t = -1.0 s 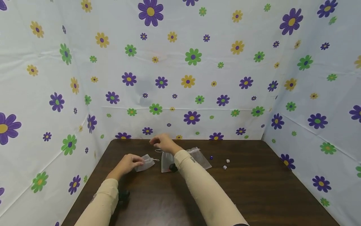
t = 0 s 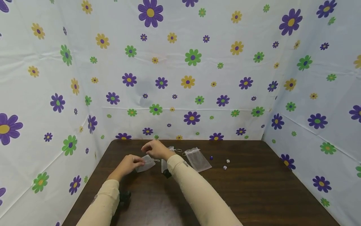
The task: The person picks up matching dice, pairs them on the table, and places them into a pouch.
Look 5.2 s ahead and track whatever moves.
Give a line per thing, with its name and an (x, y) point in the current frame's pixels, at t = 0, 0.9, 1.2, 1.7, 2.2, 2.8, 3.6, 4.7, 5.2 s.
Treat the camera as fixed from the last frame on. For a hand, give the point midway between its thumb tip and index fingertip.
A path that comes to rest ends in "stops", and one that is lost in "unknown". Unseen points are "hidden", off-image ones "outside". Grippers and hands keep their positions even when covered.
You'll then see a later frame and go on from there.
right hand: (143, 153) (153, 150) (167, 148) (188, 148) (204, 151) (208, 154) (209, 158) (209, 157) (207, 151)

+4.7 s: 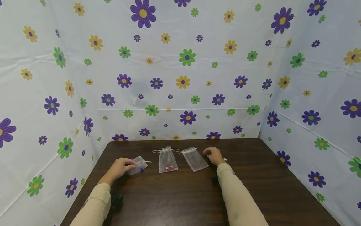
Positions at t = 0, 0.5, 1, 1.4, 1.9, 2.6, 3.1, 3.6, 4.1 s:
right hand: (206, 156) (204, 150) (201, 148) (195, 145) (185, 144) (169, 144) (157, 146) (145, 147) (140, 150)

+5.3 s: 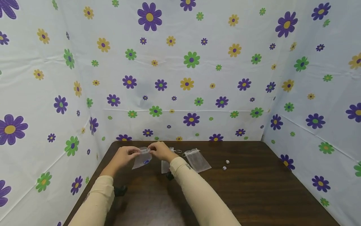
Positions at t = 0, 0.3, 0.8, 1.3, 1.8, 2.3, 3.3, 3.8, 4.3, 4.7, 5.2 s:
sheer white drawstring pouch: (142, 159) (142, 161) (142, 166) (143, 168) (145, 168) (147, 169) (148, 170) stops
purple die: (147, 161) (148, 169) (148, 177) (149, 181) (151, 181) (153, 181) stops
purple die: (144, 163) (144, 170) (145, 178) (146, 182) (148, 182) (150, 182) (151, 182) (151, 178) stops
left hand: (138, 154) (137, 152) (134, 154) (131, 158) (130, 159) (129, 160) (131, 160) (131, 153) (142, 151) (157, 153) (177, 158)
right hand: (147, 152) (146, 152) (148, 154) (151, 155) (154, 155) (156, 155) (157, 155) (168, 150) (185, 148) (197, 151) (205, 161)

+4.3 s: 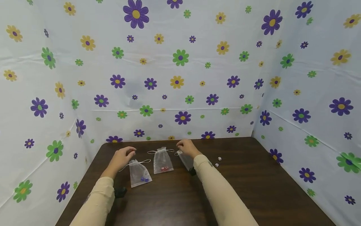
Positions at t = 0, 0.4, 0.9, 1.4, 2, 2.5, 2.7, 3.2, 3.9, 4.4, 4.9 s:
sheer white drawstring pouch: (186, 160) (186, 160) (186, 160) (190, 158) (187, 159) (188, 160) (188, 159) (188, 153) (189, 153) (188, 156) (190, 156)
left hand: (133, 152) (148, 153) (168, 158) (178, 163) (181, 165) (180, 165) (178, 165) (180, 155) (181, 157) (181, 163) (178, 159)
right hand: (177, 147) (189, 150) (197, 160) (196, 161) (193, 161) (193, 161) (192, 160) (190, 154) (193, 156) (194, 163) (194, 164)

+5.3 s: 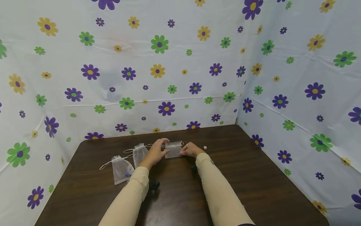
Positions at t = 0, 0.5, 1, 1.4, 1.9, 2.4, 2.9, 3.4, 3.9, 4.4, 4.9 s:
right hand: (180, 155) (180, 156) (180, 157) (180, 157) (187, 146) (201, 143) (202, 148) (202, 149) (200, 147) (195, 141) (190, 137)

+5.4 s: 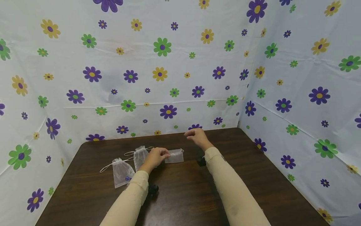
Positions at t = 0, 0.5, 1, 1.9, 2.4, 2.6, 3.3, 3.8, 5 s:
white die: hidden hidden hidden hidden hidden hidden (172, 146) (177, 159) (177, 159)
right hand: (185, 137) (180, 136) (175, 138) (169, 143) (169, 145) (169, 145) (168, 145) (171, 142) (197, 159)

